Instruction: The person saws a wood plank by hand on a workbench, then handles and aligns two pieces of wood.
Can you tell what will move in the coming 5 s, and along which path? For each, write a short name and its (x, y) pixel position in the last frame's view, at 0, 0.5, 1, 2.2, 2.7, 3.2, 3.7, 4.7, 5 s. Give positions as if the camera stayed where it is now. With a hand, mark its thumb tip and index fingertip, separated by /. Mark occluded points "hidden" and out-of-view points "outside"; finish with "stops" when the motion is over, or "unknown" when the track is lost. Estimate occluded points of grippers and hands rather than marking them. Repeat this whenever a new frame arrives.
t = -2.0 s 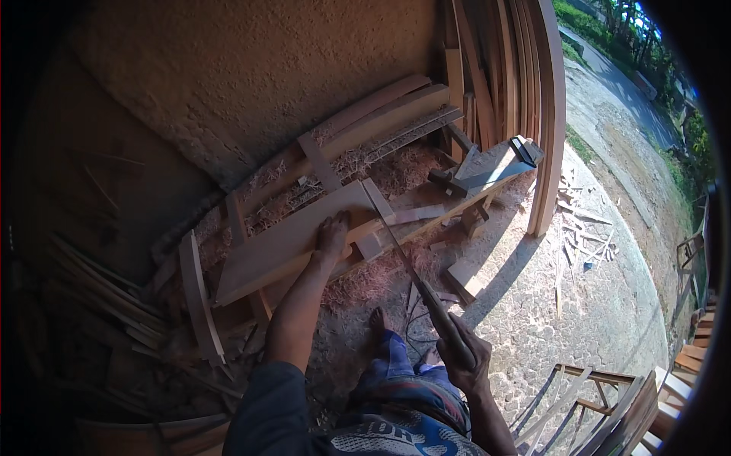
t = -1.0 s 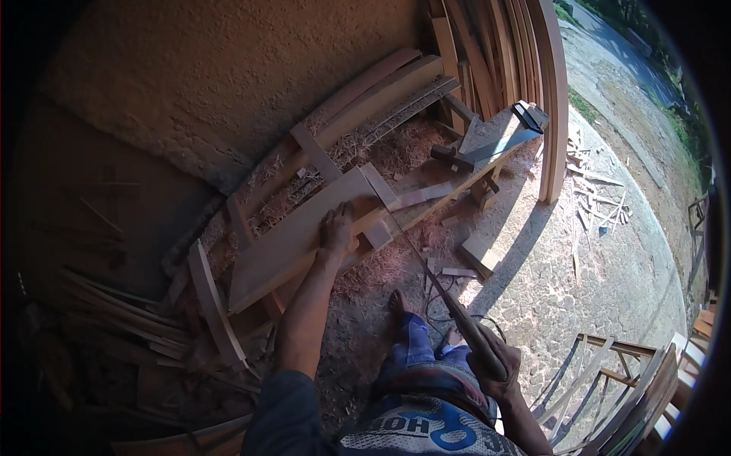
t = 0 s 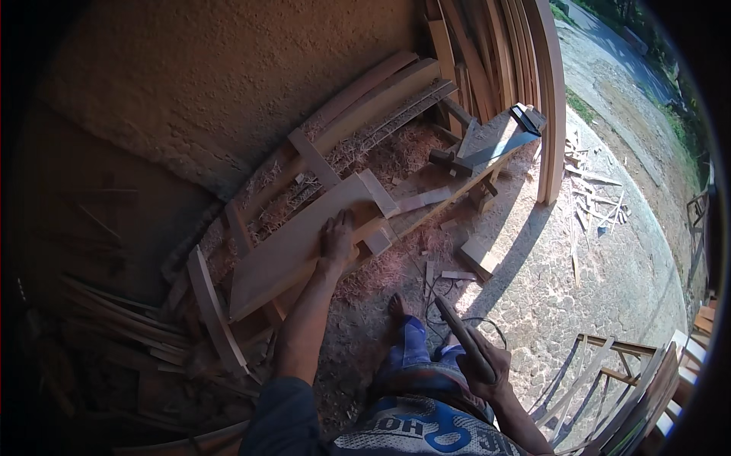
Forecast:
hand saw: (436, 299) (424, 271) (408, 190) (383, 216) (383, 222) (391, 234) (384, 229) (373, 213) (397, 236)
wide wooden plank: (307, 243) (307, 242) (275, 224) (314, 253) (318, 253) stops
left hand: (347, 244)/(346, 216) (353, 241)/(350, 215) (322, 195)/(309, 184) (336, 210)/(329, 201) (332, 209)/(328, 202) (331, 212)/(326, 204) (338, 212)/(329, 205) (333, 212)/(324, 206) (332, 211)/(324, 204)
right hand: (452, 346)/(458, 318) (443, 323)/(451, 294) (458, 291)/(464, 260) (403, 267)/(410, 242) (400, 263)/(407, 239) (412, 283)/(417, 254) (404, 279)/(407, 244) (395, 259)/(399, 230) (412, 281)/(415, 247)

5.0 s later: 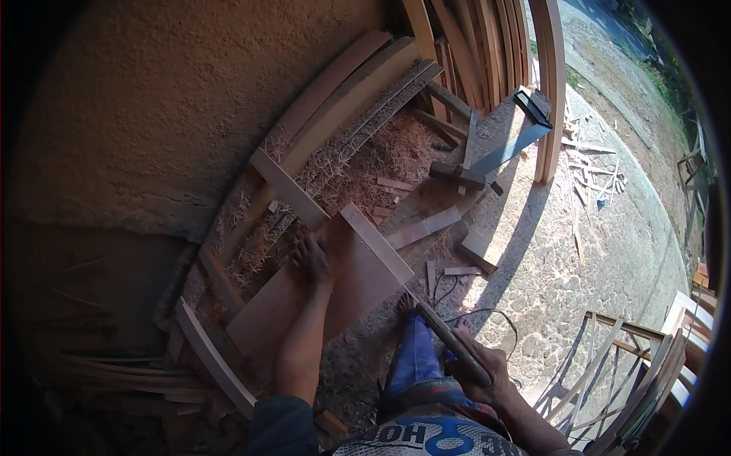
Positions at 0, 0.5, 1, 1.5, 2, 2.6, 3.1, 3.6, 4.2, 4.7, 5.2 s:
hand saw: (416, 302) (402, 289) (362, 219) (422, 215) (410, 226) (400, 224) (372, 222) (433, 313) (455, 365) (445, 354) (415, 327)
wide wooden plank: (318, 291) (316, 289) (311, 294) (319, 296) (322, 298) (322, 293) (257, 276) (291, 320) (308, 321) (310, 317) (303, 319)
left hand: (321, 241)/(310, 234) (325, 242)/(313, 234) (333, 233)/(327, 227) (370, 197)/(365, 213) (371, 204)/(367, 212) (312, 266)/(305, 262) (268, 268)/(245, 248) (350, 283)/(340, 265) (361, 288)/(354, 276) (366, 290)/(356, 273) (362, 284)/(353, 272)
right hand: (439, 354)/(440, 317) (432, 341)/(432, 304) (397, 289)/(404, 249) (446, 301)/(459, 263) (428, 302)/(443, 267) (422, 300)/(435, 264) (432, 322)/(437, 289) (488, 391)/(494, 368) (488, 424)/(501, 395) (475, 408)/(479, 379) (452, 386)/(454, 355)

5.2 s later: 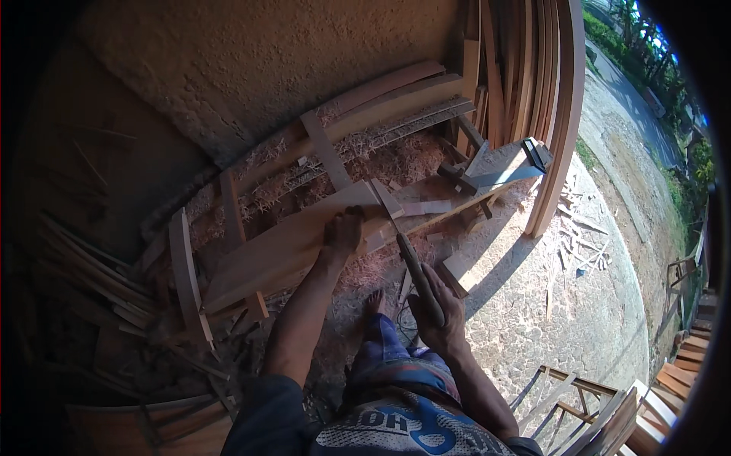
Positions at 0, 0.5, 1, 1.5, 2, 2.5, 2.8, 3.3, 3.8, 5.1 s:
hand saw: (400, 237) (395, 221) (413, 251) (456, 207) (430, 212) (437, 222) (433, 222) (399, 217) (415, 223) (449, 243)
wide wooden plank: (297, 245) (295, 242) (274, 241) (278, 208) (280, 209) (280, 207) (286, 209) (283, 206) (286, 203) (289, 228)
left hand: (357, 233)/(354, 219) (357, 224)/(354, 215) (339, 212)/(340, 197) (371, 149)/(354, 147) (352, 134)/(343, 138) (321, 156)/(311, 144) (239, 210)/(234, 213) (316, 149)/(305, 165) (313, 143)/(304, 161) (241, 232)/(256, 239)
right hand: (415, 308)/(424, 273) (413, 290)/(426, 252) (449, 341)/(469, 303) (483, 319)/(488, 300) (440, 307)/(467, 275) (447, 305)/(464, 275) (445, 302)/(464, 271) (424, 285)/(433, 248) (449, 305)/(458, 260) (477, 307)/(488, 279)

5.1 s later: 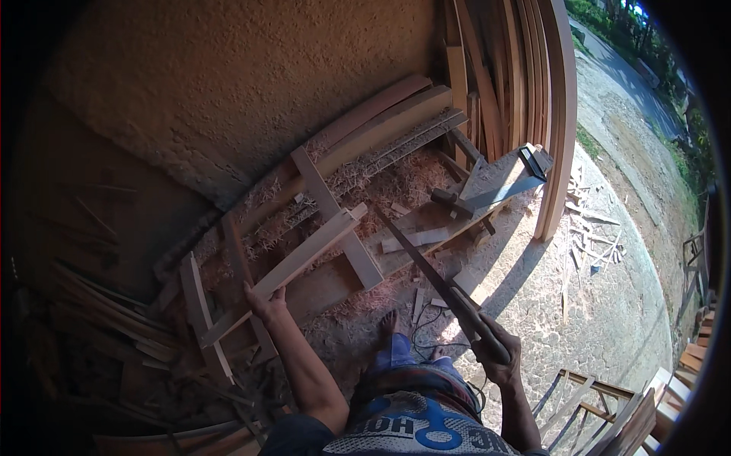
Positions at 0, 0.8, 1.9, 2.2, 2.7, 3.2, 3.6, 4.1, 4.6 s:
hand saw: (439, 283) (498, 306) (418, 225) (384, 225) (379, 246) (377, 245) (378, 247) (376, 245) (383, 262)
wide wooden plank: (288, 271) (220, 280) (299, 242) (315, 259) stops
left hand: (241, 282)/(258, 284) (189, 301)/(188, 294) (284, 222)/(284, 219) (302, 223)/(298, 225) (308, 226)/(307, 224) (337, 213)/(330, 211) (333, 218)/(327, 210) stops
right hand: (470, 345)/(480, 316) (538, 378)/(551, 346) (430, 311)/(452, 284) (393, 299)/(413, 270) (384, 303)/(399, 276) (392, 297)/(403, 270) (393, 296)/(402, 269) (393, 294)/(399, 266) (397, 305)/(402, 274)

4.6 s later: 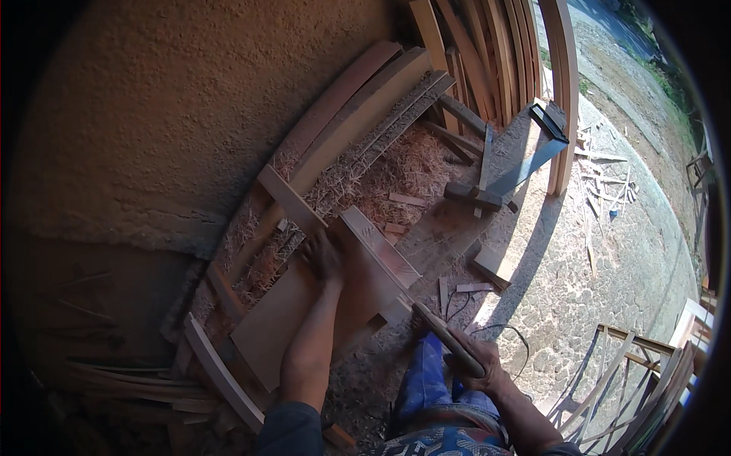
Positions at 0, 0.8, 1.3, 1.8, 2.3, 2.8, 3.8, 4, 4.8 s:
hand saw: (413, 303) (377, 256) (367, 239) (431, 237) (435, 282) (472, 369) (464, 367) (464, 372) (443, 346)
wide wooden plank: (323, 296) (319, 296) (316, 300) (318, 295) (273, 309) (310, 333) (318, 328) stops
left hand: (332, 240)/(322, 233) (335, 238)/(327, 233) (335, 233)/(326, 229) (296, 267)/(292, 269) (295, 299)/(272, 275) (363, 308)/(355, 282) (370, 315)/(358, 285) (367, 317)/(354, 287) (366, 320)/(352, 290)
right hand: (440, 351)/(441, 316) (411, 316)/(411, 282) (397, 308)/(401, 269) (475, 334)/(491, 295) (490, 381)/(506, 348) (511, 423)/(522, 396) (493, 415)/(499, 383) (495, 419)/(504, 390) (467, 398)/(472, 365)

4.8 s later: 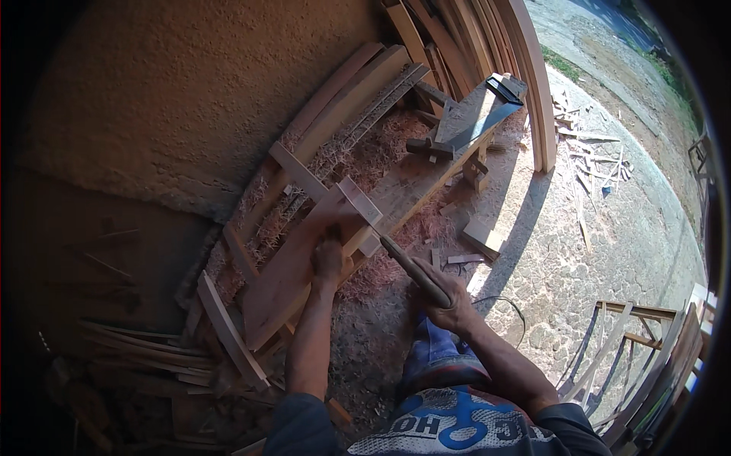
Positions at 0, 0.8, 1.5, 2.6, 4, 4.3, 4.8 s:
hand saw: (383, 239) (369, 235) (405, 260) (375, 206) (382, 221) (391, 219) (400, 216)
wide wooden plank: (304, 262) (297, 268) (294, 264) (263, 235) (262, 237) (266, 230) (270, 237)
left hand: (344, 257)/(332, 230) (334, 255)/(328, 236) (336, 237)/(329, 216) (306, 149)/(302, 158) (302, 152)/(289, 144) (305, 165)/(299, 151) (296, 198)/(274, 183)
right hand: (412, 297)/(412, 260) (395, 289)/(393, 257) (439, 329)/(441, 291) (396, 287)/(398, 246) (404, 304)/(405, 272) (411, 295)/(410, 261) (427, 290)/(433, 252)

